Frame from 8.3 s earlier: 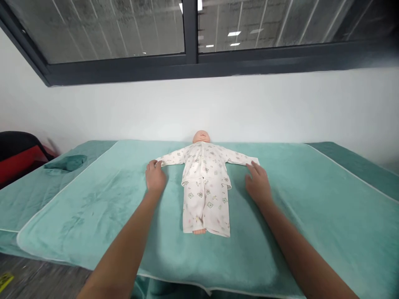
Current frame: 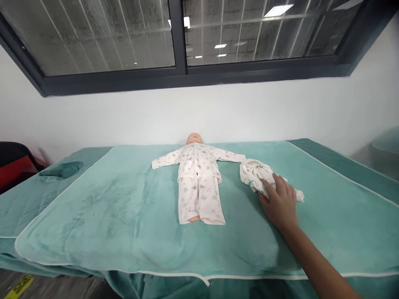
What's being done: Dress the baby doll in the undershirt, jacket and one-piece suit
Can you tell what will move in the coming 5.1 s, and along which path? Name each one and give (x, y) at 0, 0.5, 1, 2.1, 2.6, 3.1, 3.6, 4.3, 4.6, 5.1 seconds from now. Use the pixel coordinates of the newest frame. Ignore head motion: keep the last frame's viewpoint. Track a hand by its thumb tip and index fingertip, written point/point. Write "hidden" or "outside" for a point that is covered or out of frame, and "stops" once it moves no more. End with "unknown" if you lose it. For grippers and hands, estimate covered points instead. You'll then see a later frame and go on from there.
right hand: (262, 193)/(261, 182) (208, 154)/(208, 151) (199, 145)/(197, 144) (198, 147)/(196, 143) (198, 146)/(195, 143) (198, 146)/(196, 143) (198, 146)/(195, 143) (197, 143)/(196, 144) stops

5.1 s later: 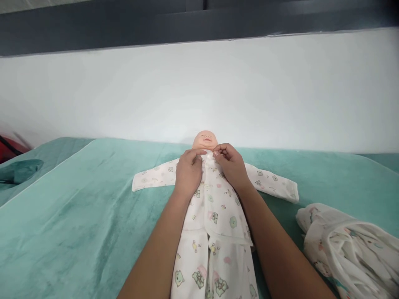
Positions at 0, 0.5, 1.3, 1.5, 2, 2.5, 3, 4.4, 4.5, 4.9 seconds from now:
baby doll: (208, 173) (208, 173) (208, 173) (208, 173) (208, 173) (208, 173) (203, 174) (211, 171) (213, 170) (219, 168)
white printed baby jacket: (209, 188) (210, 188) (211, 192) (210, 190) (222, 192) (236, 192) (233, 173) (175, 192) (177, 193) (179, 197)
left hand: (198, 158)/(207, 155) (207, 166)/(212, 167) (208, 186)/(213, 188) (208, 189)/(208, 192) (187, 173)/(180, 179) (165, 177)/(174, 161) (164, 173)/(173, 163) (163, 173)/(174, 163) (165, 172)/(173, 164) (168, 175)/(172, 169)
right hand: (215, 153)/(214, 154) (212, 156)/(217, 165) (213, 186)/(220, 193) (215, 184)/(217, 190) (212, 171)/(227, 186) (217, 172)/(216, 167) (193, 180)/(191, 172) (186, 164)/(186, 160) (189, 162)/(189, 157) (197, 157)/(195, 152)

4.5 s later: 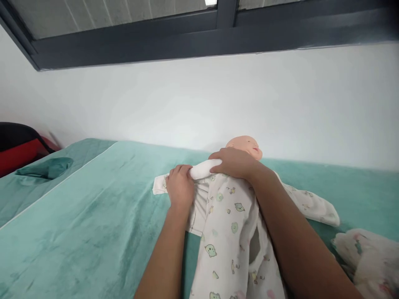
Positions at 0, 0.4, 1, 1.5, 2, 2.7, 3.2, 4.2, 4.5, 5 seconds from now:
baby doll: (234, 179) (241, 177) (225, 179) (227, 181) (223, 180) (212, 174) (209, 177) (221, 180) stops
white printed baby jacket: (199, 199) (199, 203) (188, 201) (290, 203) (286, 205) (269, 210) (266, 208) (283, 218) stops
white printed baby pants: (237, 245) (237, 245) (237, 245) (237, 245) (237, 245) (237, 245) (237, 245) (230, 258) (231, 267) outside
left hand: (185, 177)/(193, 170) (188, 180)/(191, 174) (177, 179)/(180, 172) (176, 177)/(180, 168) (261, 185)/(260, 182) (250, 169)/(251, 167) (247, 168)/(248, 164) (216, 175)/(210, 184) (214, 173)/(207, 187) (210, 239)/(201, 228)
right hand: (212, 169)/(210, 163) (221, 164)/(218, 159) (215, 163)/(209, 160) (259, 188)/(251, 172) (268, 183)/(257, 169) (287, 180)/(282, 167) (300, 182)/(304, 170) (238, 178)/(240, 183) (245, 181)/(259, 194) (254, 254)/(267, 259)

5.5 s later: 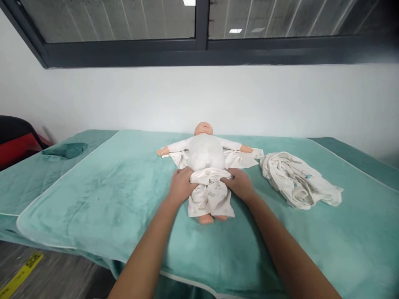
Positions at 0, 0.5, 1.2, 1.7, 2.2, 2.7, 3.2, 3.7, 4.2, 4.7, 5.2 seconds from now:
baby doll: (205, 155) (205, 155) (205, 155) (205, 155) (205, 155) (205, 155) (205, 155) (205, 159) (209, 157) (165, 146) (150, 151)
white printed baby pants: (210, 194) (212, 200) (218, 230) (227, 287) hidden (227, 263) (204, 265) (177, 194) (177, 198) stops
right hand: (222, 180)/(226, 180) (224, 234)/(225, 186) (226, 237)/(223, 224) outside/(251, 274) unknown

